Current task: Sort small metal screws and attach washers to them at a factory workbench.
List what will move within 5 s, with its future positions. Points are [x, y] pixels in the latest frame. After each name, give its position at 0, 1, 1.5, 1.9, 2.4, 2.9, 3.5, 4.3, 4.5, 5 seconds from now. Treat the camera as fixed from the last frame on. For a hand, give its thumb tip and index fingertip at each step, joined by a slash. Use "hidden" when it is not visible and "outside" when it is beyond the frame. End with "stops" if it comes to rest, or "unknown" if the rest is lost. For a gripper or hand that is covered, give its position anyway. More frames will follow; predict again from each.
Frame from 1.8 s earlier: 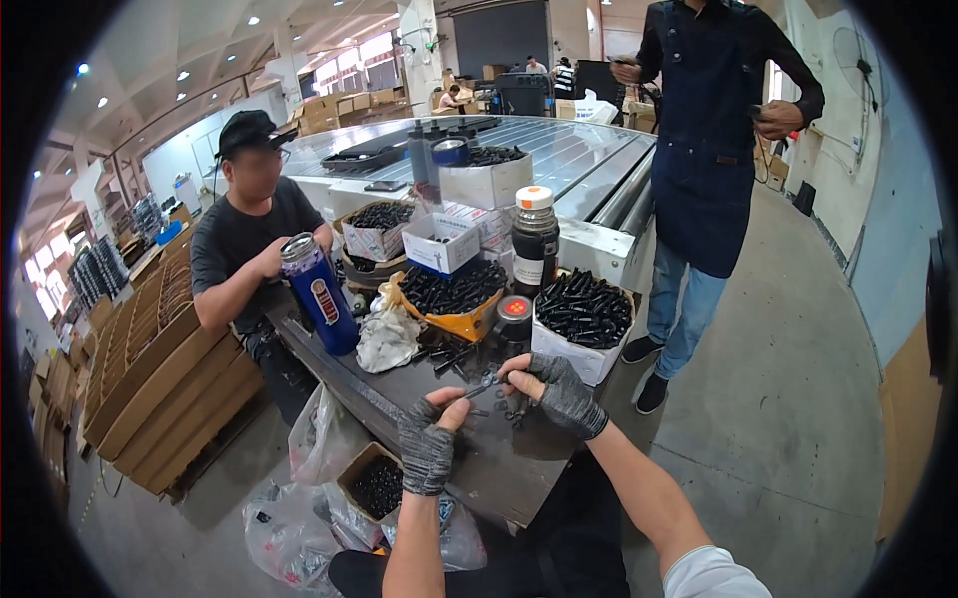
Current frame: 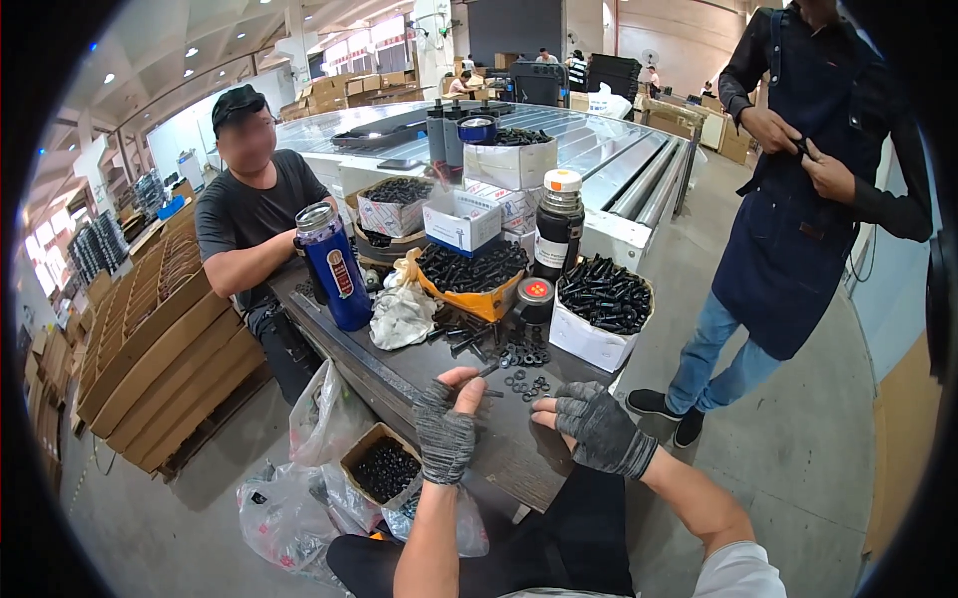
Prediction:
pair of black bolts: [484, 374] [480, 385] [493, 375] [512, 374] [485, 379] [483, 382] [491, 384] [495, 384] [501, 383] [494, 395]
left hand: [481, 380]/[478, 371] [470, 390]/[465, 381] [486, 380]/[481, 372] [506, 375]/[498, 365] [482, 378]/[474, 371] [479, 383]/[471, 376] [487, 384]/[481, 376] [493, 386]/[491, 376] [491, 388]/[489, 375] [492, 395]/[489, 384]
right hand: [565, 431]/[542, 416] [576, 483]/[552, 477] [542, 421]/[525, 412] [583, 423]/[578, 414] [725, 441]/[713, 392] [734, 437]/[709, 366] [572, 424]/[567, 409] [543, 503]/[545, 468] [548, 511]/[548, 485] [540, 511]/[533, 508]

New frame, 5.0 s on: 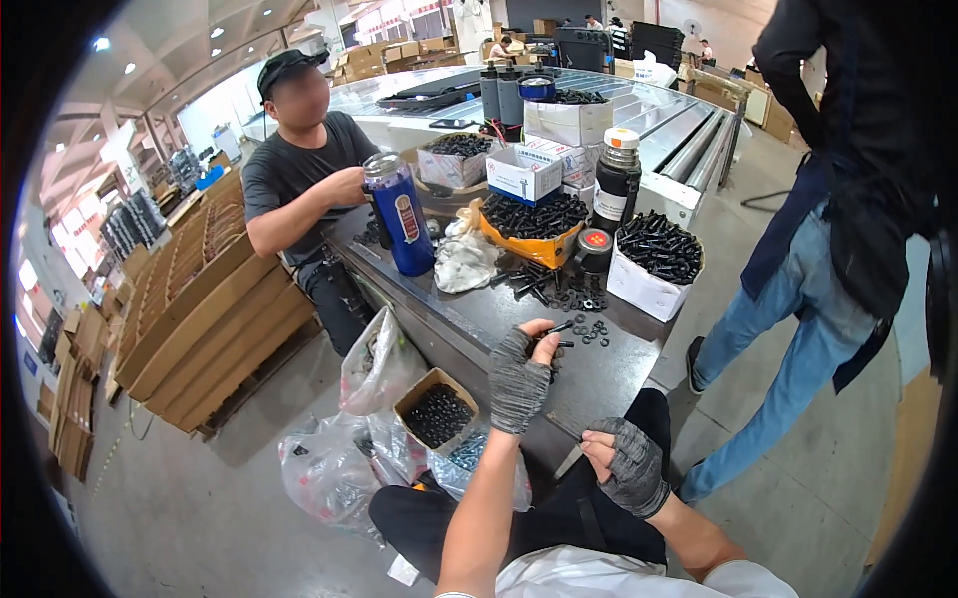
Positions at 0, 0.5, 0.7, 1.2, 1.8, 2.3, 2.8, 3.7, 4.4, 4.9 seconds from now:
pair of black bolts: [557, 335] [576, 344] [576, 342] [568, 327] [549, 324] [557, 315] [541, 317] stops
left hand: [556, 334]/[552, 324] [565, 344]/[563, 332] [567, 343]/[566, 332] [561, 334]/[560, 321] [544, 327]/[542, 316] [554, 328]/[548, 317] [539, 328]/[530, 318] stops
right hand: [593, 452]/[589, 448] [604, 344]/[599, 340] [598, 332]/[590, 328] [587, 310]/[579, 298] [578, 327]/[574, 322] [574, 318]/[569, 308] [604, 326]/[604, 316] [581, 305]/[582, 301] [571, 327]/[572, 318] [569, 329]/[567, 319]

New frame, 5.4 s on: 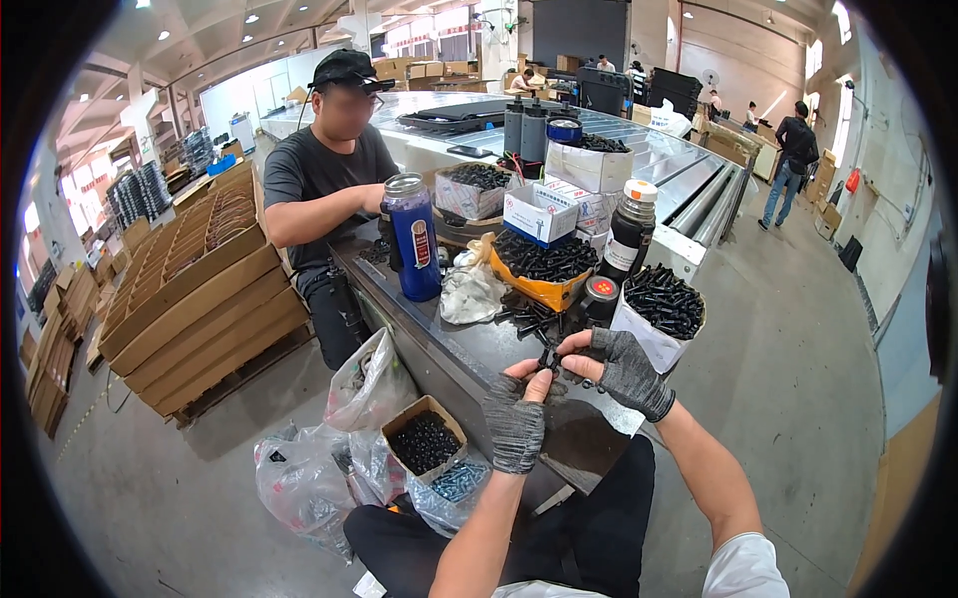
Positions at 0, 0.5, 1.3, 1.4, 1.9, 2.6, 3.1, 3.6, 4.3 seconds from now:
pair of black bolts: [548, 360] [549, 363] [565, 372] [564, 369] [555, 370] [548, 388] [510, 510] [463, 514] hidden
left hand: [546, 373]/[538, 361] [546, 376]/[538, 365] [560, 379]/[553, 367] [559, 378]/[553, 366] [551, 380]/[542, 369] [550, 396]/[539, 374] [509, 520]/[507, 506] [468, 522]/[465, 509] [430, 504]/[432, 498]
right hand: [569, 359]/[563, 352] [576, 358]/[573, 347] [564, 351]/[558, 354] [566, 351]/[562, 348] [559, 343]/[552, 351] [562, 387]/[554, 374] [522, 515]/[513, 505] [470, 511]/[467, 502] [452, 459]/[442, 454]

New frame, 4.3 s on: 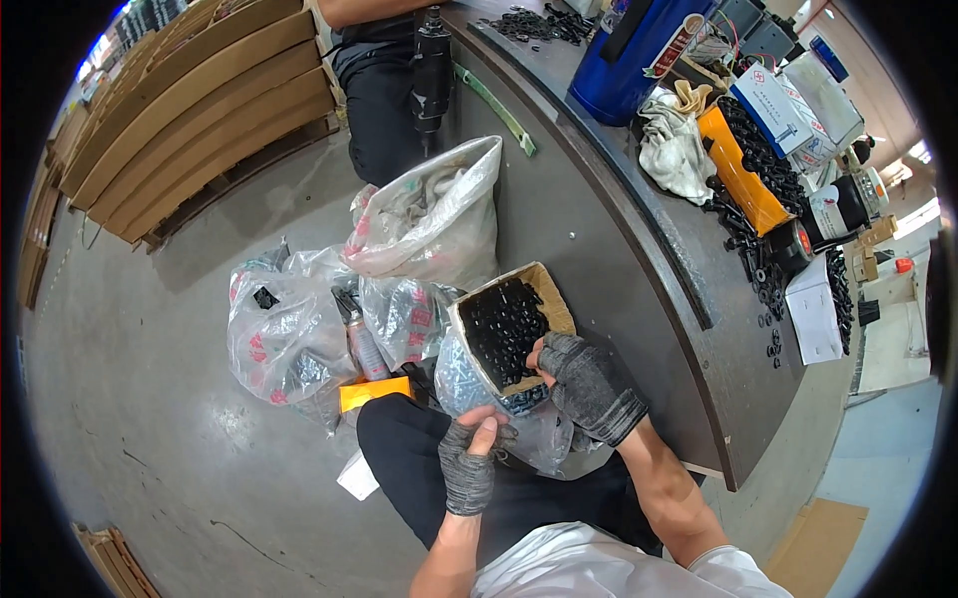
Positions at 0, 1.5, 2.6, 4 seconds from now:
left hand: [490, 422]/[491, 409] [550, 446]/[555, 425] [540, 436]/[544, 417] [492, 285]/[483, 282]
right hand: [547, 370]/[535, 359] [569, 456]/[558, 442] [561, 438]/[555, 426] [572, 457]/[570, 452]

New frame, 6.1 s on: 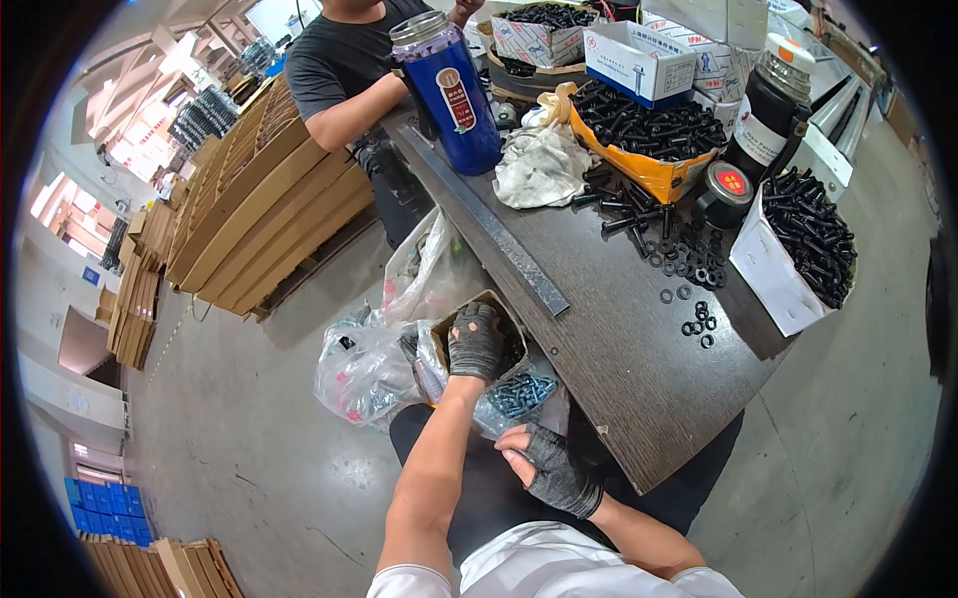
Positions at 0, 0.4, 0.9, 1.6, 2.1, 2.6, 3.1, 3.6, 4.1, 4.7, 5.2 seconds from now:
left hand: [497, 321]/[492, 315] [496, 305]/[489, 303] [500, 307]/[493, 301] [482, 304]/[481, 298] [493, 393]/[491, 379] [497, 395]/[495, 384] [483, 310]/[483, 306] [488, 318]/[491, 308] [492, 316]/[495, 306] [486, 298]/[484, 285] [492, 296]/[486, 290]
right hand: [509, 454]/[503, 447] [519, 500]/[511, 489] [527, 497]/[519, 487] [534, 483]/[527, 474] [504, 401]/[500, 388] [505, 400]/[500, 390] [506, 428]/[496, 422] [506, 439]/[498, 433] [507, 443]/[498, 435] [513, 411]/[519, 393] [508, 386]/[514, 372]

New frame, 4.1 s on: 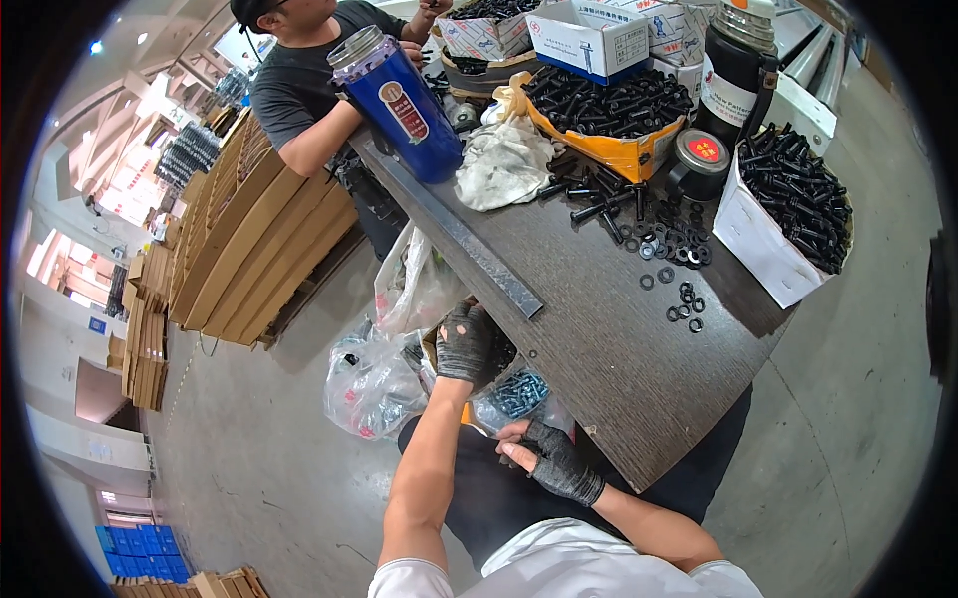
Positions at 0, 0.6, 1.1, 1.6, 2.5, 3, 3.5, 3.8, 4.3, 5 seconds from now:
pair of black bolts: hidden hidden hidden hidden hidden [540, 207] [639, 326] [630, 327] [628, 323] [621, 312]
small black washer: hidden hidden hidden hidden hidden hidden hidden [696, 306] [661, 308] [658, 291]
left hand: [483, 319]/[485, 308] [475, 302]/[471, 289] [482, 299]/[475, 294] [438, 315]/[427, 301] [582, 220]/[569, 203] [531, 223]/[533, 203] [624, 338]/[623, 313] [617, 338]/[614, 316] [614, 336]/[612, 319] [609, 325]/[603, 307]
right hand: [509, 445]/[500, 437] [514, 412]/[519, 393] [507, 387]/[513, 372] [521, 460]/[510, 448] [662, 281]/[673, 249] [595, 227]/[603, 210] [645, 341]/[649, 314] [701, 327]/[702, 294] [674, 316]/[677, 302] [665, 317]/[665, 299]

